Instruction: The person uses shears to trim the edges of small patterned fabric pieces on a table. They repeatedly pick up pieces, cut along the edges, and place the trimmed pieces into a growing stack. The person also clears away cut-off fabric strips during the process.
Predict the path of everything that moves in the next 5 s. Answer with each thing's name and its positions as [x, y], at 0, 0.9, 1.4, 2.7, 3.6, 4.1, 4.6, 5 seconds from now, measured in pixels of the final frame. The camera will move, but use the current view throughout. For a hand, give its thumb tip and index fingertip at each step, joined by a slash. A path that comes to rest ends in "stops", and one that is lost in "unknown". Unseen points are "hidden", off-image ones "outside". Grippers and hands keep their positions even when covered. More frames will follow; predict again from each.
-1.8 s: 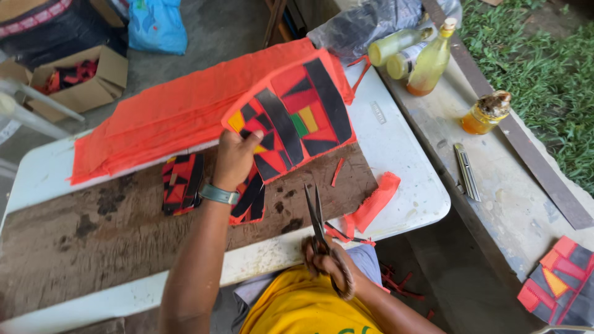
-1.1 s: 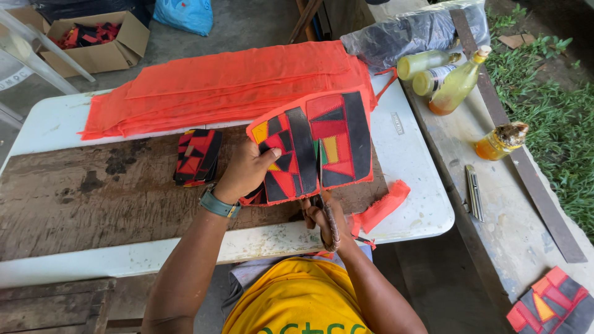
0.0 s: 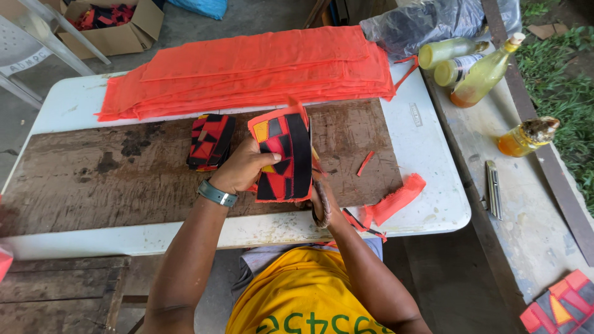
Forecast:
large metal shears: [316, 186] [343, 170] [344, 188] [459, 209] [449, 256] [438, 201] [406, 182] [404, 176]
patchwork piece with yellow corner and black band: [282, 155] [312, 163] [293, 140] [345, 159] [345, 159] [345, 159] hidden hidden
patchwork piece with orange stripe and yellow corner: [269, 182] [269, 182] [269, 182] [269, 182] [294, 154] [346, 153] [348, 147] [341, 114]
red and black patchwork piece: hidden hidden hidden [271, 182] [297, 188] [362, 167] stops
left hand: [279, 156]/[287, 143] [304, 162]/[320, 143] [288, 144]/[295, 117] [351, 216]/[348, 196] [295, 147]/[284, 141] [340, 166]/[321, 152] [347, 167]/[340, 158] [351, 153]/[355, 144]
right hand: [300, 178]/[297, 185] [334, 180]/[331, 180] [332, 200]/[325, 209] [436, 222]/[439, 216] [432, 267]/[438, 259] [402, 210]/[409, 207] [374, 188]/[380, 190] [379, 187]/[377, 195]

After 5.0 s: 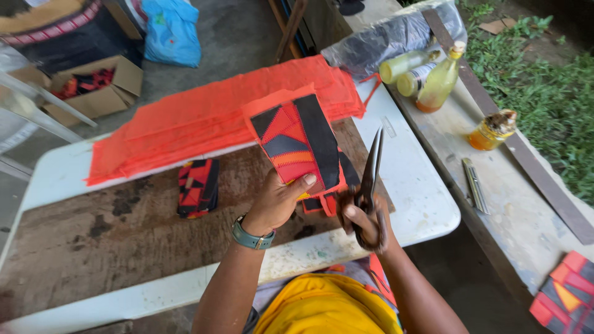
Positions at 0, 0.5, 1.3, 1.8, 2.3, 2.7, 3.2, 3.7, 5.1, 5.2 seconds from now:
large metal shears: [368, 191] [329, 209] [326, 187] [348, 184] [381, 178] [373, 176] [342, 196] [317, 217] [322, 219] [322, 220]
patchwork piece with orange stripe and yellow corner: [297, 144] [287, 128] [263, 168] [276, 167] [304, 159] [293, 163] [262, 155] [247, 150] [260, 175] [261, 179]
left hand: [313, 178]/[316, 169] [298, 171]/[302, 156] [271, 198]/[275, 179] [292, 194]/[302, 185] [319, 181]/[329, 168] [314, 190]/[324, 183] [293, 184]/[298, 175] [283, 178]/[288, 168] [277, 179]/[279, 174] [278, 182]/[280, 177]
right hand: [346, 206]/[347, 213] [315, 220]/[313, 204] [308, 206]/[305, 210] [325, 205]/[320, 203] [354, 198]/[354, 196] [347, 199]/[352, 199] [324, 217]/[318, 215] [303, 229]/[302, 218] [307, 230]/[306, 225] [307, 231]/[305, 219]

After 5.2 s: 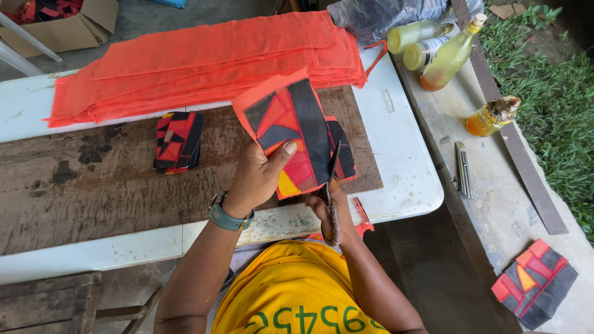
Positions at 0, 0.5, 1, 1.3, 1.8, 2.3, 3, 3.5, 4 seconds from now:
patchwork piece with orange stripe and yellow corner: [288, 135] [284, 134] [290, 150] [288, 151] [293, 157] [292, 156] [294, 171] [298, 180] [297, 191]
left hand: [293, 143]/[294, 138] [290, 145]/[292, 139] [296, 158]/[297, 153] [293, 158]/[295, 153] [298, 164]/[299, 162] [300, 155]/[297, 148] [299, 164]/[299, 154] [300, 168]/[300, 159] [302, 180]/[303, 171]
right hand: [312, 198]/[311, 186] [315, 199]/[313, 201] [312, 195]/[311, 191] [315, 197]/[312, 200] [311, 198]/[310, 191] [313, 201]/[312, 203] [309, 196]/[306, 185] stops

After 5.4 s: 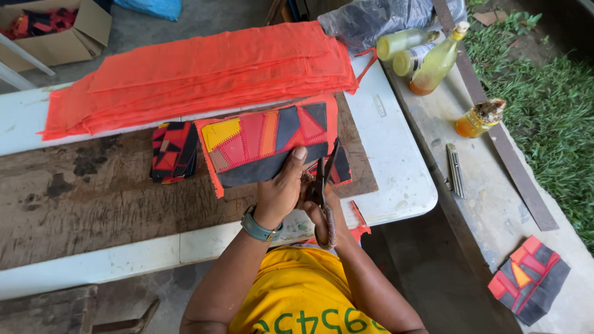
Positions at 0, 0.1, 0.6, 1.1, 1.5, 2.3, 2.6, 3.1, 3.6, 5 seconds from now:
large metal shears: [321, 188] [320, 187] [319, 184] [325, 182] [323, 180] [333, 182] [331, 184] [332, 179] [334, 181] [315, 186]
patchwork piece with orange stripe and yellow corner: [267, 144] [263, 145] [261, 143] [272, 155] [268, 153] [273, 167] [271, 166] [277, 166] [279, 159] [271, 111]
left hand: [300, 151]/[301, 147] [296, 151]/[298, 146] [293, 149]/[298, 142] [306, 164]/[308, 160] [303, 163]/[305, 161] [308, 180]/[310, 178] [304, 174]/[308, 177] [309, 177]/[314, 176] [303, 176]/[304, 171] [287, 151]/[291, 136]
right hand: [307, 204]/[305, 194] [305, 201]/[305, 192] [308, 199]/[307, 197] [311, 195]/[309, 193] [311, 195]/[310, 199] [316, 195]/[311, 194] [313, 199]/[307, 182] [317, 194]/[310, 186] [320, 193]/[317, 200] [299, 201]/[298, 192]

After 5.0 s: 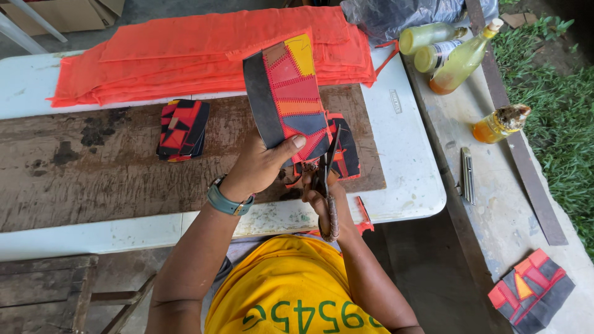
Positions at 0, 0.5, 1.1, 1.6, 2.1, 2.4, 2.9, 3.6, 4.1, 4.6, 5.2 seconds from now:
large metal shears: [325, 178] [327, 181] [327, 185] [326, 185] [329, 185] [329, 185] [334, 180] [339, 175] [340, 176] [339, 182] [374, 150]
patchwork piece with orange stripe and yellow corner: [289, 97] [293, 98] [296, 122] [297, 124] [299, 136] [298, 138] [305, 152] [311, 171] [313, 181] [303, 180] [303, 185]
left hand: [302, 140]/[307, 125] [302, 142]/[308, 126] [301, 143]/[304, 132] [301, 143]/[303, 129] [305, 152]/[306, 136] [304, 156]/[306, 141] [310, 167]/[312, 152] [313, 183]/[316, 165] [315, 194]/[321, 178] [300, 192]/[310, 171] [320, 195]/[320, 161]
right hand: [308, 191]/[307, 183] [316, 196]/[315, 198] [312, 194]/[309, 189] [312, 197]/[311, 198] [314, 196]/[312, 198] [314, 195]/[311, 198] [312, 189]/[315, 197] [316, 183]/[312, 169] [319, 183]/[314, 170] [323, 188]/[323, 200] [343, 169]/[342, 151]

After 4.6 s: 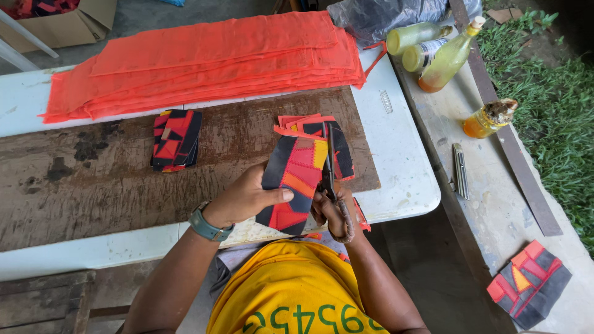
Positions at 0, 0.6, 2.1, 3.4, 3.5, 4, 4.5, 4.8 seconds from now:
large metal shears: [331, 184] [364, 151] [319, 177] [321, 178] [329, 177] [368, 166] [388, 167] [388, 169]
patchwork piece with orange stripe and yellow corner: [293, 184] [293, 189] [265, 137] [272, 147] [279, 148] [177, 141] stops
left hand: [291, 196]/[301, 174] [311, 198]/[310, 165] [305, 143]/[303, 137] [308, 159]/[306, 152] [308, 162]/[306, 152] [185, 144]/[174, 135] [254, 141]/[243, 130] [331, 148]/[314, 118]
right hand: [316, 191]/[317, 203] [334, 171]/[332, 153] [306, 186]/[306, 190] [309, 184]/[304, 190] [316, 181]/[311, 189] [352, 174]/[350, 184] [373, 170]/[367, 178] [374, 171]/[367, 180]

